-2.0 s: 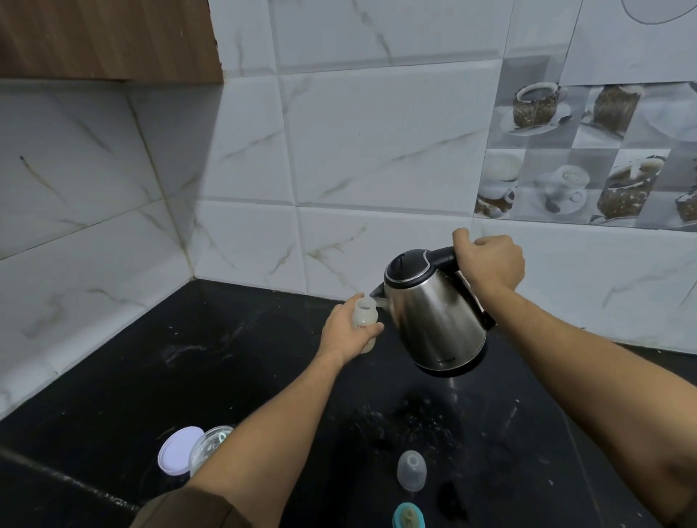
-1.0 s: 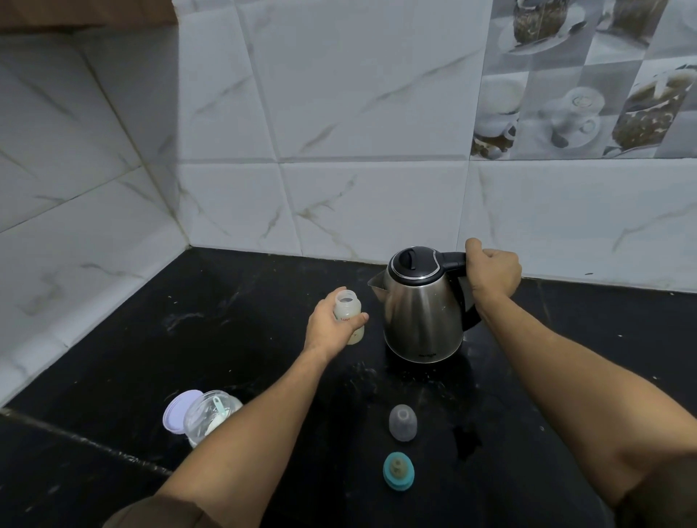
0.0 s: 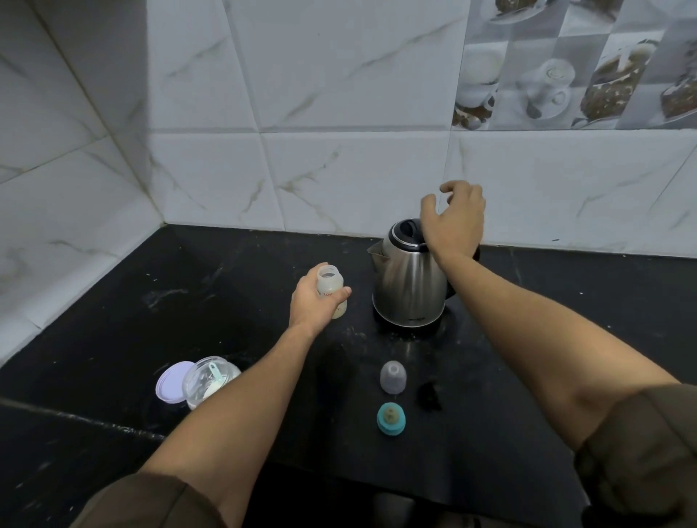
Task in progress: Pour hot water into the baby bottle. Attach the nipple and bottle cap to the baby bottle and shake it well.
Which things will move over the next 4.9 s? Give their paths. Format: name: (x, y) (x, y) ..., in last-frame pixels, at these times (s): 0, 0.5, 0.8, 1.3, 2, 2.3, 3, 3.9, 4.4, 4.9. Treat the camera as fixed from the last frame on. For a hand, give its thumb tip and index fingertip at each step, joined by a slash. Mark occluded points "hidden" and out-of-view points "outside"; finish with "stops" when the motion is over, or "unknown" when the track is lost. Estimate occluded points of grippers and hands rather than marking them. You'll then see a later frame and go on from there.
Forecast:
clear baby bottle: (331, 291) (318, 320) (316, 346) (323, 385) (323, 383) (321, 392) stops
bottle nipple with teal ring: (391, 418) (391, 418) (391, 418) (385, 420) (340, 360) (311, 360) (310, 371) (315, 382) (317, 383) (312, 368)
left hand: (348, 291)/(328, 267) (334, 323)/(317, 294) (333, 352)/(316, 322) (341, 389)/(321, 357) (344, 402)/(302, 359) (336, 393)/(320, 374) stops
right hand: (430, 197)/(440, 191) (363, 287)/(367, 286) (365, 379)/(374, 376) (394, 435)/(385, 406) (334, 374)/(338, 351) (310, 379)/(307, 350) (306, 388)/(316, 369) (297, 369)/(336, 367) (299, 370)/(332, 365) (301, 386)/(328, 362)

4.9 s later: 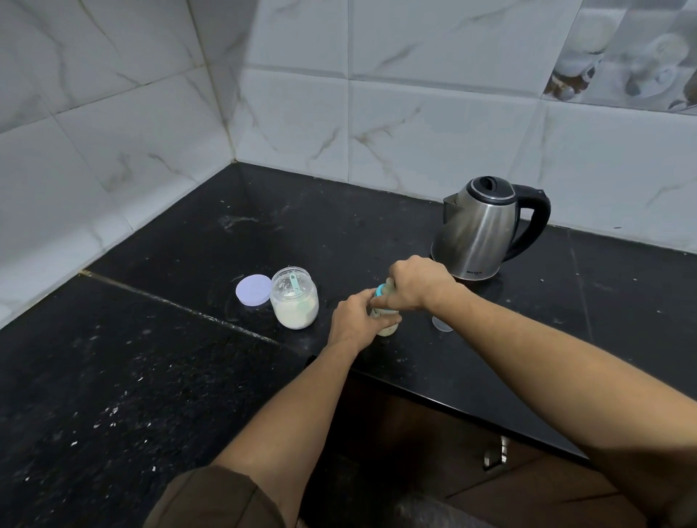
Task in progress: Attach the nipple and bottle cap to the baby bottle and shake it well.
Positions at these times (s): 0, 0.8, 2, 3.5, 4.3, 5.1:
clear baby bottle: (386, 318) (386, 321) (388, 314) (388, 319) (391, 305) (361, 208)
bottle nipple with teal ring: (382, 291) (382, 291) (389, 293) (388, 300) (388, 280) (359, 182)
clear dome bottle cap: (441, 324) (441, 324) (441, 324) (391, 288) (390, 266) (351, 155)
left hand: (398, 318)/(383, 300) (398, 317)/(387, 302) (402, 324)/(377, 286) (402, 318)/(384, 298) (404, 293)/(387, 290) (363, 173)/(354, 188)
right hand: (374, 301)/(397, 287) (374, 302)/(391, 290) (435, 298)/(430, 286) (387, 296)/(384, 274) (386, 314)/(399, 233) (347, 205)/(359, 141)

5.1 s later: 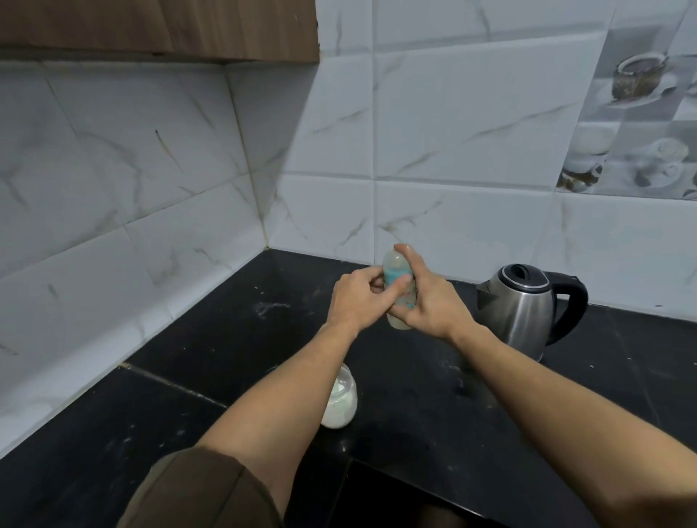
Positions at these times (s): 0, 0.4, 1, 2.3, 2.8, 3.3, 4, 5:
clear baby bottle: (401, 303) (456, 181) (391, 180) (414, 137) (434, 109) (412, 131) (411, 125) (392, 135)
bottle nipple with teal ring: (397, 279) (492, 163) (409, 137) (445, 101) (474, 90) (445, 97) (444, 89) (418, 91)
clear dome bottle cap: (395, 262) (514, 158) (421, 116) (463, 86) (495, 83) (462, 85) (465, 73) (433, 74)
left hand: (402, 272)/(392, 283) (340, 235)/(348, 259) (353, 243)/(353, 265) (375, 217)/(370, 232) (371, 217)/(368, 231) (362, 217)/(359, 230) stops
right hand: (387, 300)/(397, 242) (443, 174)/(495, 152) (403, 148)/(430, 113) (430, 103)/(456, 89) (450, 84)/(476, 84) (429, 97)/(448, 88) (430, 94)/(452, 80) (396, 111)/(413, 82)

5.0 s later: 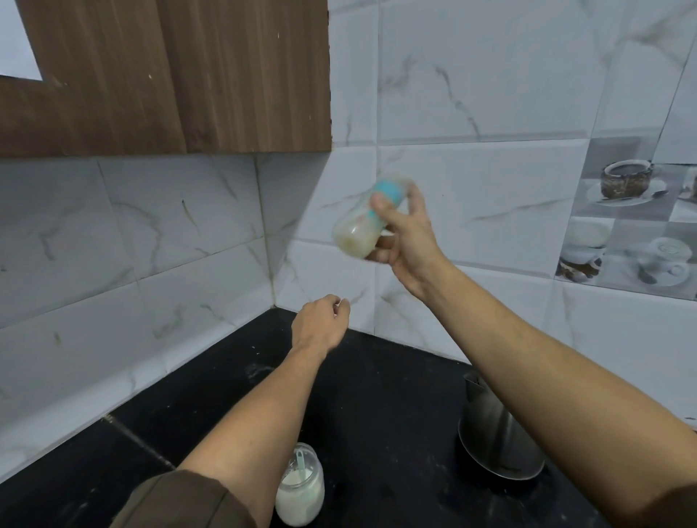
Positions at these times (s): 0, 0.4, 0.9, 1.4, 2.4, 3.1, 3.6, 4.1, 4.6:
clear baby bottle: (363, 229) (368, 230) (358, 256) (362, 241) (352, 252) (376, 205) (346, 241) (362, 239) (393, 212)
bottle nipple with teal ring: (387, 194) (394, 196) (364, 211) (367, 209) (362, 211) (411, 176) (362, 193) (385, 199) (427, 203)
clear dome bottle cap: (395, 183) (404, 186) (368, 195) (368, 200) (364, 198) (428, 169) (368, 173) (394, 184) (442, 204)
right hand: (362, 211)/(386, 184) (372, 210)/(395, 185) (358, 227)/(372, 193) (371, 209)/(366, 220) (355, 221)/(356, 206) (389, 180)/(418, 163) (350, 217)/(372, 176) (371, 211)/(395, 184) (398, 196)/(413, 194)

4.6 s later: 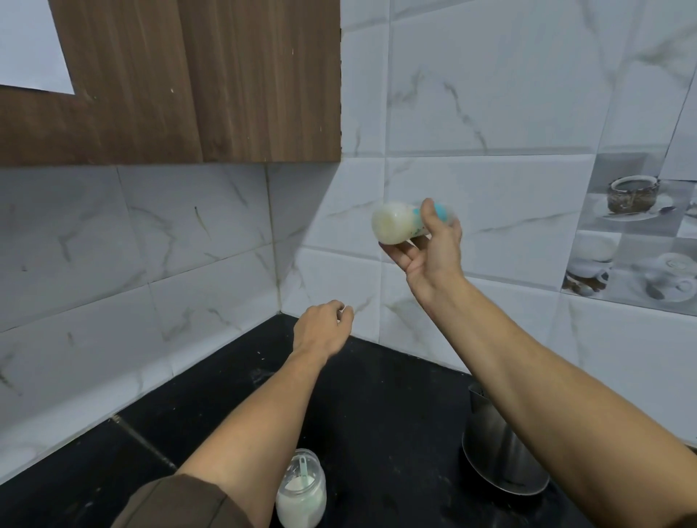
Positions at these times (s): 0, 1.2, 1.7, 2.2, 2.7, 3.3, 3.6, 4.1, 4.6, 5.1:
clear baby bottle: (400, 222) (394, 215) (360, 252) (369, 247) (388, 228) (391, 226) (366, 258) (402, 221) (380, 245) (381, 238)
bottle nipple with teal ring: (433, 214) (429, 208) (372, 207) (389, 209) (420, 210) (417, 197) (376, 214) (438, 215) (386, 208) (389, 206)
clear dome bottle cap: (448, 216) (444, 207) (377, 192) (396, 198) (410, 195) (427, 191) (381, 197) hidden hidden hidden
right hand: (405, 207)/(419, 205) (398, 198)/(416, 199) (367, 219)/(375, 201) (391, 210)/(395, 204) (403, 202)/(404, 205) (406, 197)/(414, 194) (381, 214)/(392, 197) (416, 201)/(416, 207) (389, 213)/(381, 211) (388, 205)/(376, 215)

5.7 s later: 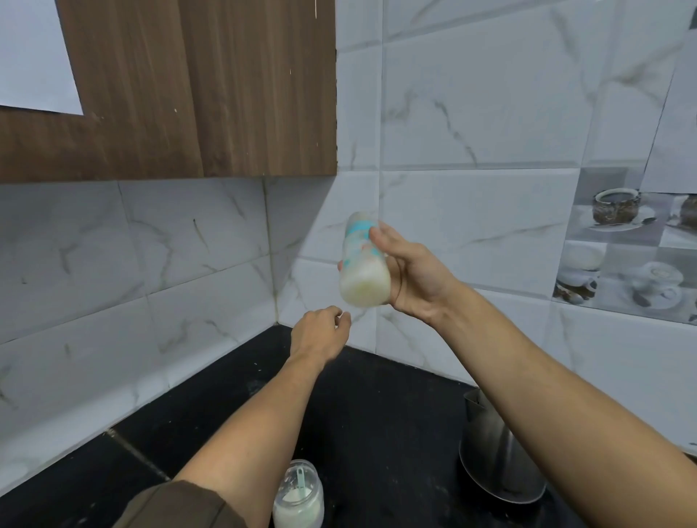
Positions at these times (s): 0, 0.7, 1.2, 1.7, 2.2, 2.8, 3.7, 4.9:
clear baby bottle: (364, 272) (378, 233) (356, 267) (378, 225) (361, 267) (380, 232) (355, 276) (389, 224)
bottle nipple with teal ring: (360, 231) (404, 208) (368, 221) (415, 206) (373, 224) (415, 210) (363, 233) (425, 213)
clear dome bottle cap: (360, 219) (414, 203) (373, 204) (428, 201) (378, 206) (427, 204) (367, 214) hidden
right hand: (364, 237)/(354, 238) (383, 213)/(386, 205) (363, 234)/(377, 201) (388, 207)/(412, 197) (366, 235)/(383, 207) (395, 210)/(415, 200) (365, 241)/(379, 210) (404, 203)/(404, 208)

